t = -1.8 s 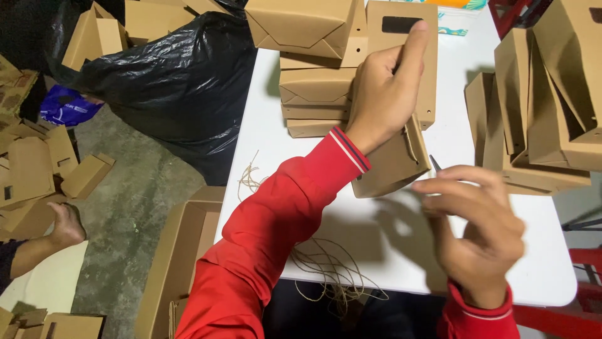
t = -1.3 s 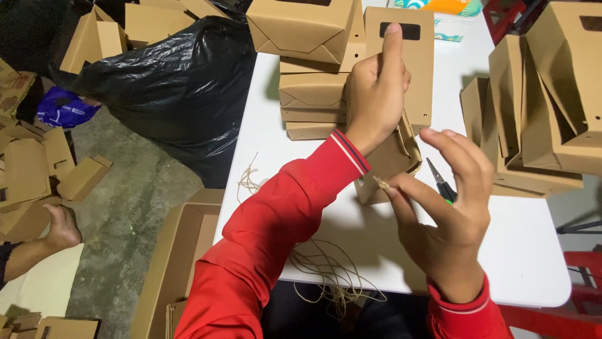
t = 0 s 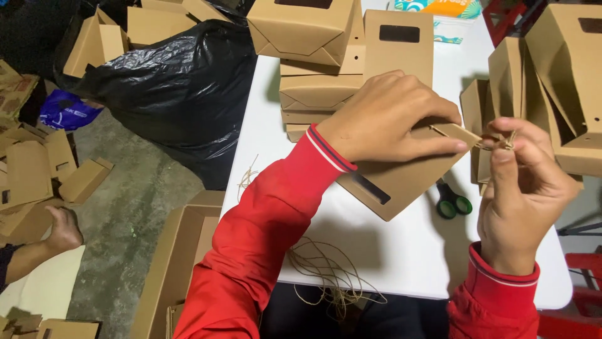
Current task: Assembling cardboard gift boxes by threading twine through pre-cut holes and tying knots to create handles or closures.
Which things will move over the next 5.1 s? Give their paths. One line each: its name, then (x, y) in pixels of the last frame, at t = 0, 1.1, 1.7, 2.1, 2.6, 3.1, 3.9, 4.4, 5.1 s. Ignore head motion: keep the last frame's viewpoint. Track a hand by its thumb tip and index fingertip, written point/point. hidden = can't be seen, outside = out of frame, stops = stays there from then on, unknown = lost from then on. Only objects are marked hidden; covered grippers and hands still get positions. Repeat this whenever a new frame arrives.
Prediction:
brown cardboard gift box with window: (403, 171) (397, 177) (433, 199) (438, 238) (441, 245) (438, 254) (440, 232) (426, 195) (418, 179)
knotted piece of twine: (489, 143) (483, 109) (489, 80) (456, 111) (465, 102) (457, 111) (469, 81) (456, 77) (463, 108)
left hand: (466, 149)/(445, 130) (439, 162)/(438, 155) (424, 242)/(442, 228) (458, 264)/(470, 271) (465, 266)/(472, 267) (469, 273)/(473, 280) (450, 199)/(459, 203) (440, 162)/(420, 155) (425, 130)/(414, 131)
right hand: (499, 144)/(491, 155) (545, 101)/(531, 105) (531, 2)/(542, 17) (484, 22)/(482, 28) (487, 23)/(481, 27) (480, 21)/(471, 26) (496, 19)/(488, 24) (504, 33)/(498, 34) (515, 96)/(507, 99)

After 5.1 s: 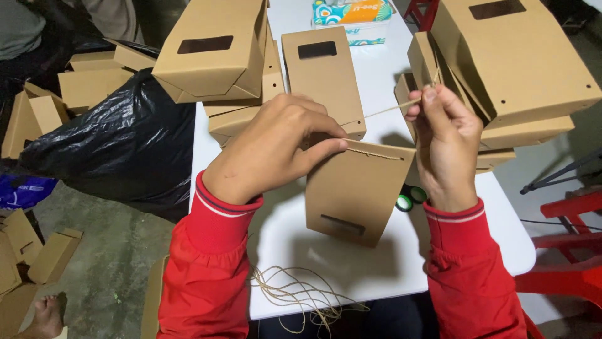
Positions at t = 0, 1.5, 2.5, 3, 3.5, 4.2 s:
knotted piece of twine: (388, 110) (392, 149) (386, 145) (385, 141) (385, 143) (399, 140)
left hand: (348, 144)/(342, 146) (377, 153)/(379, 144) (362, 158)/(365, 152) (368, 140)/(365, 144) (376, 133)/(368, 143) (367, 133)/(375, 143)
right hand: (427, 92)/(422, 94) (396, 146)/(394, 150) (396, 150)/(386, 147) (397, 139)/(393, 137) (393, 142)/(392, 137) (390, 147)/(393, 148)

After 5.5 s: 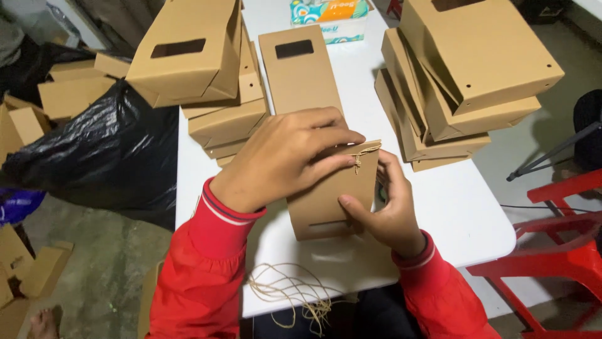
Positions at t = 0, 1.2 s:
brown cardboard gift box with window: (331, 193) (306, 221)
knotted piece of twine: (360, 155) (331, 182)
left hand: (353, 160)/(357, 143) (289, 245)/(259, 187)
right hand: (342, 197)/(363, 155) (319, 261)/(326, 199)

